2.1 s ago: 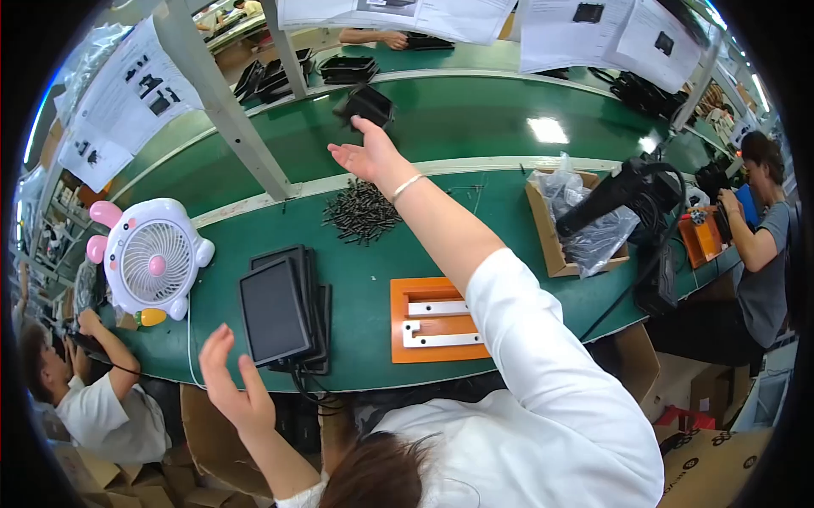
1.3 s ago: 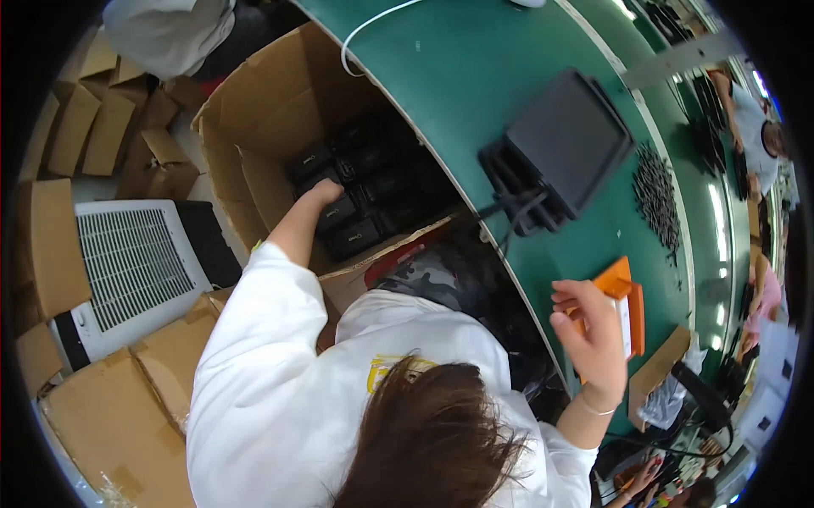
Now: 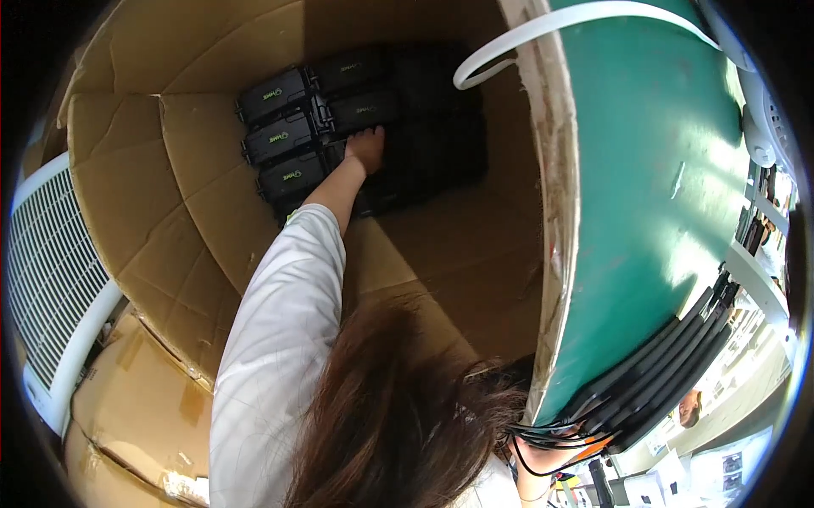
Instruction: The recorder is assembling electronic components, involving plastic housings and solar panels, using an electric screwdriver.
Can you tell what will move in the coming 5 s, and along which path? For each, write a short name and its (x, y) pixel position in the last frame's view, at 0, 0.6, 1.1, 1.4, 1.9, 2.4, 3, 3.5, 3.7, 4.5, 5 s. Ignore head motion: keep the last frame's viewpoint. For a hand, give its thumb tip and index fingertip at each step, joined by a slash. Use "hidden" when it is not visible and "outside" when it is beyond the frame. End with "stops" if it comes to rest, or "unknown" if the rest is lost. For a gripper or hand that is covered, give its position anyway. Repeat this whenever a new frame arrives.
stack of black plastic housings: (375, 159) (391, 183) (337, 196) (407, 393) (708, 303) stops
stack of black plastic housings: hidden hidden hidden hidden hidden (342, 108) (381, 114) (355, 82) (345, 83) (381, 139) (300, 177)
left hand: (377, 157)/(382, 129) (401, 212)/(395, 179) (367, 197)/(380, 176) (380, 408)/(514, 253) unknown
right hand: (509, 425)/(592, 413) (505, 422)/(598, 424) (488, 418)/(530, 408) (494, 402)/(530, 406) (505, 399)/(537, 403) (498, 423)/(555, 395) (513, 391)/(575, 360) (507, 399)/(577, 370) (501, 401)/(575, 371) (493, 421)/(577, 408) (499, 392)/(543, 380)

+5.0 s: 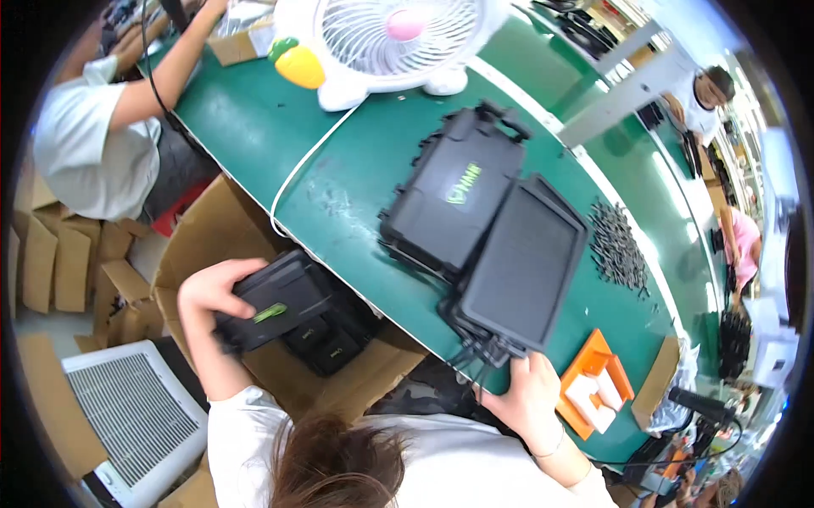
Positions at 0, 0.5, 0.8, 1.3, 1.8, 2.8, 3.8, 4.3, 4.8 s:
stack of black plastic housings: (273, 302) (319, 167) (376, 168) (376, 181) stops
stack of black plastic housings: (303, 334) (303, 334) (303, 334) (303, 334) (313, 340) (346, 356) (276, 246) (577, 101) (548, 143)
left hand: (253, 317)/(273, 276) (274, 141)/(293, 124) (357, 119)/(361, 115) (262, 255)/(275, 269) (320, 331)/(309, 322) (358, 358)/(338, 337) (164, 369)/(184, 242) (582, 71)/(566, 71) (207, 293)/(244, 294)
right hand: (484, 389)/(512, 357) (496, 370)/(514, 360) (494, 364)/(515, 356) (495, 396)/(520, 387) (536, 406)/(570, 378) (528, 404)/(547, 392) (480, 440)/(540, 301) (617, 135)/(609, 136) (617, 164)/(619, 160)

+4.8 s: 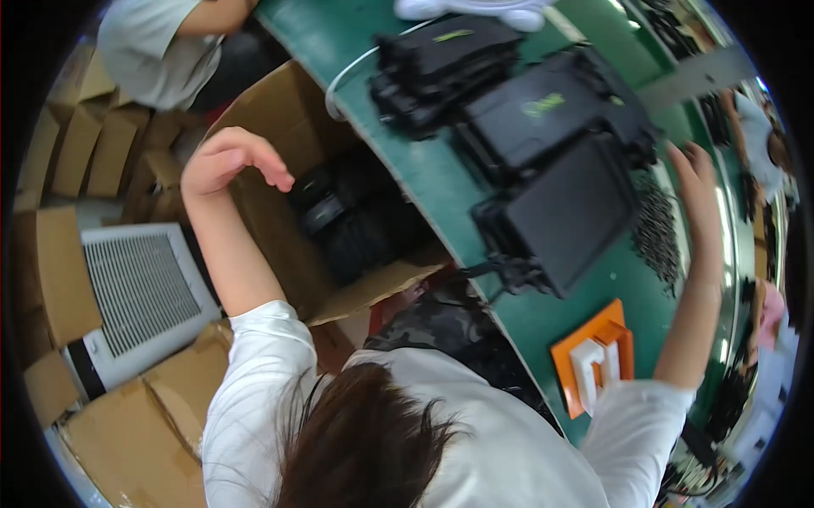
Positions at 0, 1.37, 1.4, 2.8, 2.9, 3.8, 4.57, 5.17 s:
stack of black plastic housings: (312, 190) (310, 198) (311, 199) (316, 222) (301, 234) (589, 39) (627, 91) (655, 132)
black solar panel with cable: (575, 213) (575, 213) (575, 213) (575, 213) (575, 213) (575, 213) (626, 381) (655, 389)
left hand: (243, 158)/(277, 169) (315, 208)/(305, 188) (316, 210)/(305, 189) (323, 215)/(334, 193) (304, 237)/(324, 194) (587, 2)/(569, 1) (627, 95)/(623, 69) (710, 418)/(712, 369)
right hand: (667, 144)/(671, 146) (551, 383)/(565, 368) (551, 381)/(564, 366) (492, 335)/(507, 337) (488, 339)/(503, 339) (630, 497)/(643, 494) (620, 396)/(640, 385) (601, 439)/(635, 431)

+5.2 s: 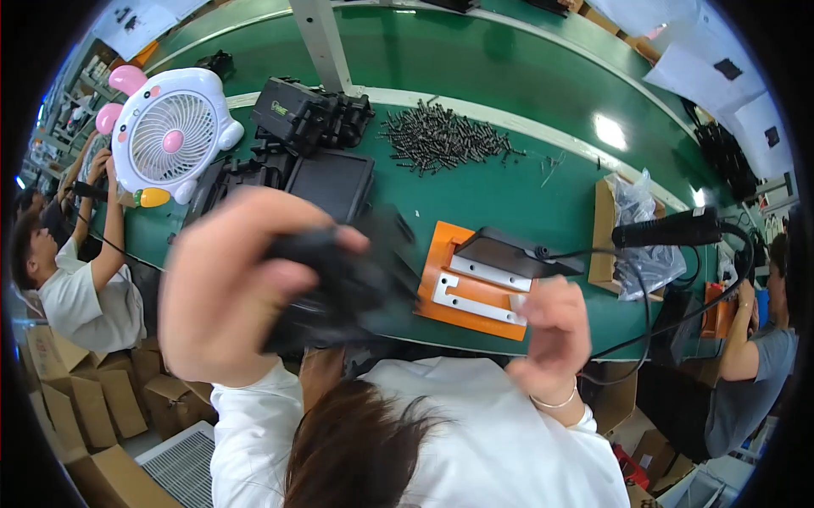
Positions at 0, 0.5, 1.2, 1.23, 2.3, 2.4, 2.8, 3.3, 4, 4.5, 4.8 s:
black solar panel with cable: (513, 254) (516, 257) (496, 271) (493, 272) (543, 286) (541, 284) (523, 268) (529, 273) (536, 273) (536, 271) (534, 265)
black plastic housing: (341, 286) (501, 325) (504, 320) (502, 321) (520, 334) (539, 333) (517, 314) (529, 320) (540, 318) (544, 312) (542, 309)
black electric screwdriver: (668, 230) (668, 230) (668, 230) (668, 230) (668, 230) (668, 230) (673, 229) (674, 270) (675, 238) (685, 223) (684, 251)
left hand: (299, 277)/(314, 226) (483, 216)/(495, 225) (437, 176)/(431, 172) (433, 175)/(428, 172) (512, 284)/(532, 266) (503, 303)/(526, 278) (506, 279)/(530, 196) (509, 290)/(528, 218) (520, 285)/(531, 222) (528, 282)/(536, 215) (522, 273)/(528, 205)
right hand: (503, 352)/(532, 314) (521, 335)/(553, 304) (526, 319)/(556, 288) (524, 320)/(554, 290) (510, 320)/(532, 293) (511, 332)/(530, 294) (644, 212)/(669, 207) (765, 318)/(746, 268) (728, 260)/(727, 126) (715, 208)/(706, 113) (728, 222)/(728, 173)

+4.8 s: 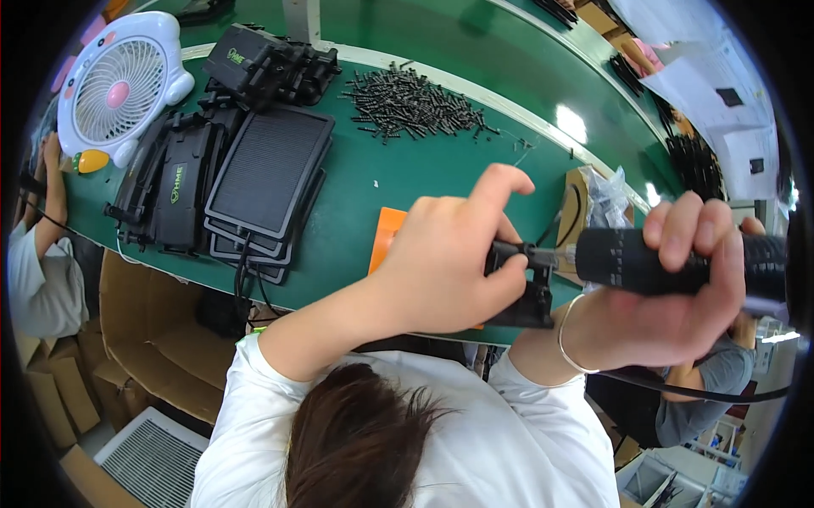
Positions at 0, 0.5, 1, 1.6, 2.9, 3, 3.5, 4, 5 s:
black solar panel with cable: (521, 255) (500, 243) (460, 228) (526, 347) (409, 91) (472, 24) (544, 42) stops
black plastic housing: (524, 302) (489, 283) (467, 271) (484, 411) hidden hidden hidden hidden hidden
black solar panel with cable: (270, 170) (270, 170) (270, 170) (270, 170) (270, 170) (270, 170) (270, 164) (504, 246) (458, 226)
black plastic housing: hidden hidden hidden hidden hidden hidden (165, 190) (192, 166) (502, 287)
black electric screwdriver: (674, 264) (700, 289) (668, 182) stops
left hand: (507, 262)/(525, 190) (468, 205)/(462, 159) (431, 293)/(441, 257) (487, 376)/(506, 360) (310, 193)/(306, 156) (235, 247)/(223, 238) (275, 239)/(268, 228) (213, 183)/(174, 149) (446, 352)/(466, 285)
right hand: (739, 253)/(742, 208) (759, 295)/(745, 282) (534, 300)/(549, 278) (485, 255)/(458, 274) (481, 100)/(468, 91) (500, 47)/(470, 50) (340, 215)/(283, 139) (552, 270)/(577, 240) (513, 318)/(566, 265)

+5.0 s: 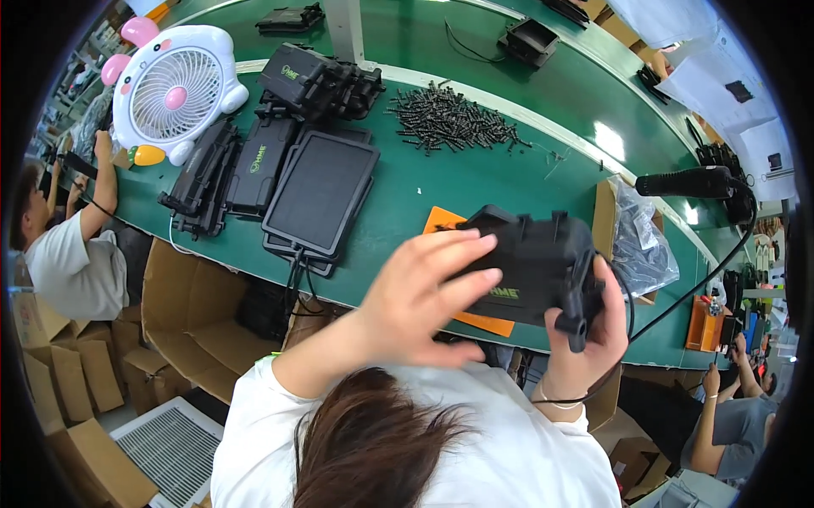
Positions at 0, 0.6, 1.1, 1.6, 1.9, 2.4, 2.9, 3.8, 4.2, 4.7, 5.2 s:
black solar panel with cable: (490, 222) (490, 222) (519, 246) (491, 258) (488, 262) (530, 267) (559, 269) (527, 266) (530, 266) (540, 269) (542, 267)
black plastic housing: (528, 273) (530, 310) (507, 300) (504, 298) (502, 305) (520, 311) (543, 306) (525, 303) stops
black electric screwdriver: (686, 183) (686, 183) (686, 183) (686, 183) (686, 183) (686, 183) (686, 183) (689, 233) (681, 237) (668, 176) (685, 176)
left hand: (478, 341)/(496, 272) (457, 315)/(476, 268) (497, 225)/(504, 231) (441, 157)/(441, 151) (420, 147)/(420, 140) (512, 275)/(536, 248) (529, 279)/(563, 252) (503, 277)/(544, 218) (506, 278)/(542, 226) (519, 282)/(549, 225) (526, 280)/(555, 223)
right hand: (541, 309)/(590, 261) (556, 307)/(590, 276) (521, 311)/(545, 279) (531, 310)/(540, 274) (520, 313)/(531, 280) (517, 312)/(537, 271) (593, 287)/(600, 273) (782, 274)/(771, 177) (775, 262)/(756, 181) (766, 190)/(722, 109) (765, 184)/(711, 94)

